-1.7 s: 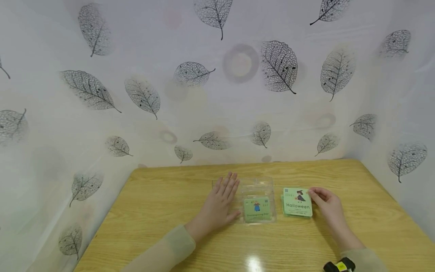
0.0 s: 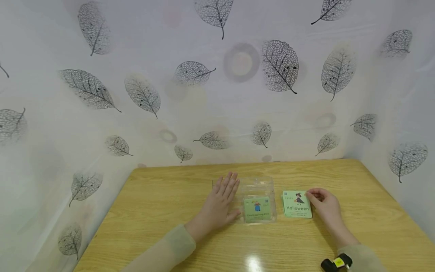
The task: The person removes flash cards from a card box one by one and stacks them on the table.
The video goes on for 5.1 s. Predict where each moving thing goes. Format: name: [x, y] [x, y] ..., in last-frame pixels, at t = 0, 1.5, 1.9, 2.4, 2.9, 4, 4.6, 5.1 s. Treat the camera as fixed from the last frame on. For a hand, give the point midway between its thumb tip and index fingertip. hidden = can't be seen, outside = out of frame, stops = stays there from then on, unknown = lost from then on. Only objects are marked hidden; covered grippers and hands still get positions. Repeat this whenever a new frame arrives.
right hand: [308, 193] [312, 190] [310, 189] [308, 188] [303, 186] [294, 185] [288, 186] [284, 188]

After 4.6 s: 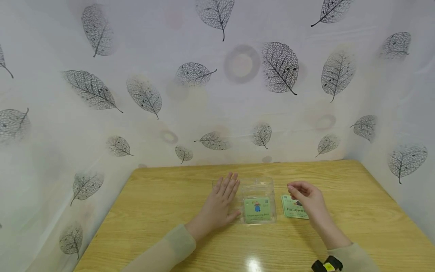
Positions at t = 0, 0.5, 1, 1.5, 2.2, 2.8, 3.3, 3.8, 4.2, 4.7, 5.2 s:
right hand: [288, 187] [284, 188] [280, 192] [275, 195] [270, 198] stops

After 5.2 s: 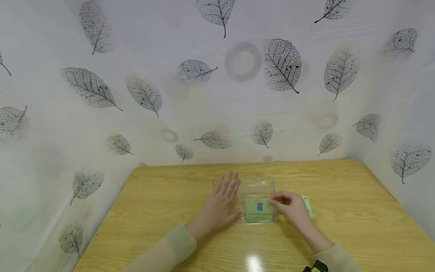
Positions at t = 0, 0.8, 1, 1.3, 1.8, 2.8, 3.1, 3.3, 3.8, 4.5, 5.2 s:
green Thanksgiving Day flash card: [259, 209] [260, 208] [259, 208] [260, 207] [260, 206] [264, 203] [265, 202] [265, 202] [267, 201] [272, 200] [275, 198]
right hand: [270, 201] [270, 199] [270, 199] [271, 198] [271, 197] [273, 193] [275, 192] [276, 192] [278, 191] [282, 189] [286, 188]

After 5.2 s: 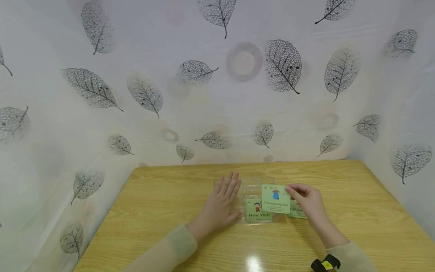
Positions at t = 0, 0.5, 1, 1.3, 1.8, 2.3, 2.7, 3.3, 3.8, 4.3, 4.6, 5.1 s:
green Thanksgiving Day flash card: [276, 199] [279, 198] [284, 199] [286, 199] [288, 200] [294, 201] [296, 201] [299, 203] stops
right hand: [286, 188] [289, 187] [294, 187] [295, 188] [298, 189] [303, 190] [306, 191] [308, 193] stops

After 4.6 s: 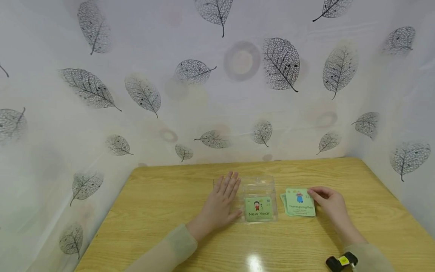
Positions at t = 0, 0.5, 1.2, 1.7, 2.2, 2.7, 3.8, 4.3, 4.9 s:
right hand: [309, 191] [309, 189] [307, 190] [308, 190] [307, 189] [306, 188] [302, 185] [299, 184] [294, 186]

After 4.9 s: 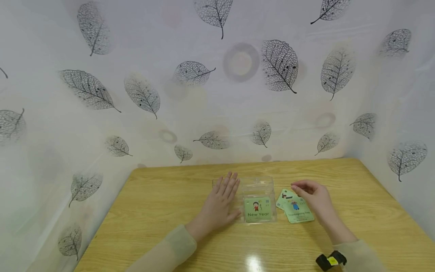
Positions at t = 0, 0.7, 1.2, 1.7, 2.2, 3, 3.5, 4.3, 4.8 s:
right hand: [292, 186] [286, 189] [281, 192] [276, 196] [272, 198] stops

